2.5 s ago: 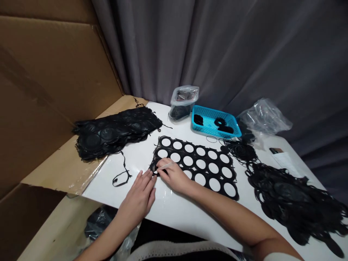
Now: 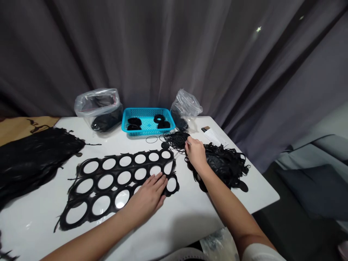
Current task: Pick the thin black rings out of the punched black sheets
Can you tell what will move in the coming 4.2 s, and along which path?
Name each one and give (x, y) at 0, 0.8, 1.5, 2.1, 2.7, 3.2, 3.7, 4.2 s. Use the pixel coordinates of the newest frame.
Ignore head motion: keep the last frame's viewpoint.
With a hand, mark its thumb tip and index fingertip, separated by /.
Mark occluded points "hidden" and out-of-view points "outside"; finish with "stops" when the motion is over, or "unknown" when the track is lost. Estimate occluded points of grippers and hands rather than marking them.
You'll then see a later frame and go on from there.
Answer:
white pen-shaped picking tool: (188, 144) (176, 153) (183, 131) (161, 156) (160, 164) (175, 129) (148, 158) (146, 158)
thin black ring: hidden hidden hidden (152, 158) (152, 159) (165, 139) hidden hidden
left hand: (165, 194)/(170, 181) (164, 180)/(166, 167) (161, 180)/(163, 166) (153, 180)/(153, 167) (153, 181)/(153, 167) (151, 183)/(151, 167) (140, 185)/(140, 170) (140, 185)/(140, 171)
right hand: (189, 141)/(187, 142) (167, 157)/(166, 159) (177, 134)/(176, 136) (154, 160)/(154, 163) (153, 166)/(150, 167) (168, 131)/(167, 134) (139, 165)/(140, 167) (145, 156)/(144, 159)

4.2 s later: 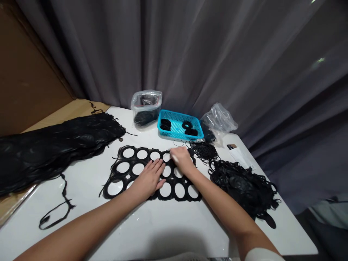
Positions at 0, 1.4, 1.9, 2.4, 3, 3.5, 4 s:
white pen-shaped picking tool: (173, 156) (174, 173) (164, 154) (160, 168) (161, 168) (183, 136) (152, 153)
thin black ring: (167, 156) (162, 173) hidden hidden hidden hidden hidden
thin black ring: (155, 156) (155, 156) (155, 156) (155, 157) (155, 158) (171, 145) hidden
left hand: (164, 178)/(166, 165) (160, 167)/(163, 154) (150, 175)/(153, 165) (150, 175)/(153, 165) (149, 176)/(153, 165) (148, 175)/(152, 163) (141, 177)/(142, 164)
right hand: (173, 154)/(172, 156) (172, 179)/(173, 177) (155, 159)/(157, 161) (154, 164)/(153, 168) (154, 164)/(152, 167) (170, 140)/(174, 143) (143, 159)/(146, 161)

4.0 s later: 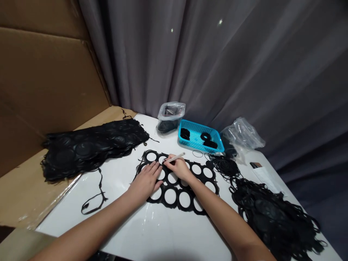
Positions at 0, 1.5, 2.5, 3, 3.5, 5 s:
white pen-shaped picking tool: (175, 158) (172, 164) (162, 156) (162, 159) (160, 166) (163, 148)
thin black ring: (151, 157) (151, 157) (150, 158) (150, 158) (150, 157) (157, 149)
left hand: (162, 180)/(163, 168) (161, 181)/(163, 168) (154, 180)/(153, 168) stops
right hand: (166, 162)/(168, 165) (164, 165)/(165, 170) (151, 161)/(154, 163) (152, 162)/(153, 165) (152, 163)/(152, 167) (162, 146)/(160, 150)

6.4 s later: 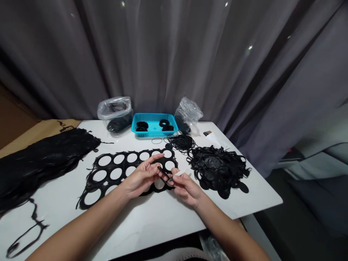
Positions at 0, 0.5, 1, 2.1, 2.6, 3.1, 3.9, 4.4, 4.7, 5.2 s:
white pen-shaped picking tool: (181, 172) (184, 174) (181, 164) (172, 168) (173, 169) (176, 144) (158, 167) (156, 181) (164, 144) (153, 155)
thin black ring: (165, 175) (173, 180) hidden hidden hidden hidden hidden hidden hidden hidden
thin black ring: hidden hidden (145, 169) (145, 169) (145, 169) (145, 169) (145, 172) (146, 172) (159, 147) (137, 166)
left hand: (159, 168)/(164, 155) (172, 178)/(172, 177) (168, 190)/(172, 177) (160, 195)/(163, 181) (160, 195)/(164, 181) (160, 195)/(163, 183) (144, 194)/(146, 181) (144, 194)/(147, 181) (144, 195)/(148, 182) (139, 171)/(137, 159)
right hand: (174, 178)/(177, 178) (178, 179)/(180, 181) (172, 168)/(172, 171) (160, 172)/(164, 173) (161, 173)/(164, 173) (172, 145)/(171, 147) (146, 175)/(151, 176) (149, 182)/(147, 184) (163, 144)/(162, 148) (138, 167)/(147, 165)

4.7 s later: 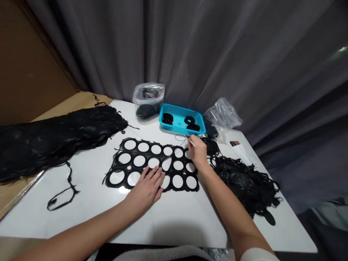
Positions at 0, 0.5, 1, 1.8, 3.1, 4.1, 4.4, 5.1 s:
white pen-shaped picking tool: (191, 142) (183, 152) (187, 155) (174, 164) (179, 136) (155, 151) (150, 162) (162, 133)
thin black ring: (184, 143) (165, 158) (167, 161) (164, 164) hidden hidden hidden hidden
thin black ring: hidden hidden hidden hidden (139, 164) (139, 164) (138, 166) (159, 133)
left hand: (162, 187)/(167, 175) (167, 165)/(164, 151) (165, 160)/(159, 148) (163, 158)/(165, 147) (147, 188)/(152, 174) (139, 187)/(138, 173) stops
right hand: (189, 141)/(187, 144) (167, 160)/(173, 160) (168, 159)/(175, 161) (169, 171)/(171, 168) (174, 135)/(173, 138) (146, 156)/(148, 158) (140, 169)/(141, 171) (162, 133)/(159, 134)

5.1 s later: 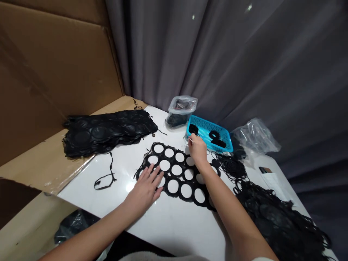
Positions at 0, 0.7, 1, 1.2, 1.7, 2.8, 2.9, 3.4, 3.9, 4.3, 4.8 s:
white pen-shaped picking tool: (190, 140) (165, 160) (165, 162) (165, 164) (171, 156) (170, 156) (170, 156) (167, 157) (164, 160) (162, 157) (167, 164)
thin black ring: (153, 159) (153, 161) (153, 162) (153, 161) (152, 159) (152, 159) (152, 159) (152, 159) (152, 161) (156, 151) hidden
left hand: (162, 186)/(165, 173) (153, 182)/(152, 168) (153, 182)/(152, 168) (153, 182)/(152, 168) (146, 168)/(145, 154) (142, 159)/(144, 137) (136, 156)/(141, 138) (148, 178)/(153, 167) (148, 180)/(153, 168) (148, 180)/(152, 169) (141, 194)/(145, 185)
right hand: (190, 140)/(187, 141) (155, 165)/(155, 166) (154, 165)/(155, 168) (155, 166)/(155, 169) (158, 159)/(161, 162) (159, 158)/(160, 160) (159, 157)/(159, 160) (156, 161)/(156, 162) (153, 163)/(154, 166) (162, 153)/(158, 154) (154, 171)/(157, 173)

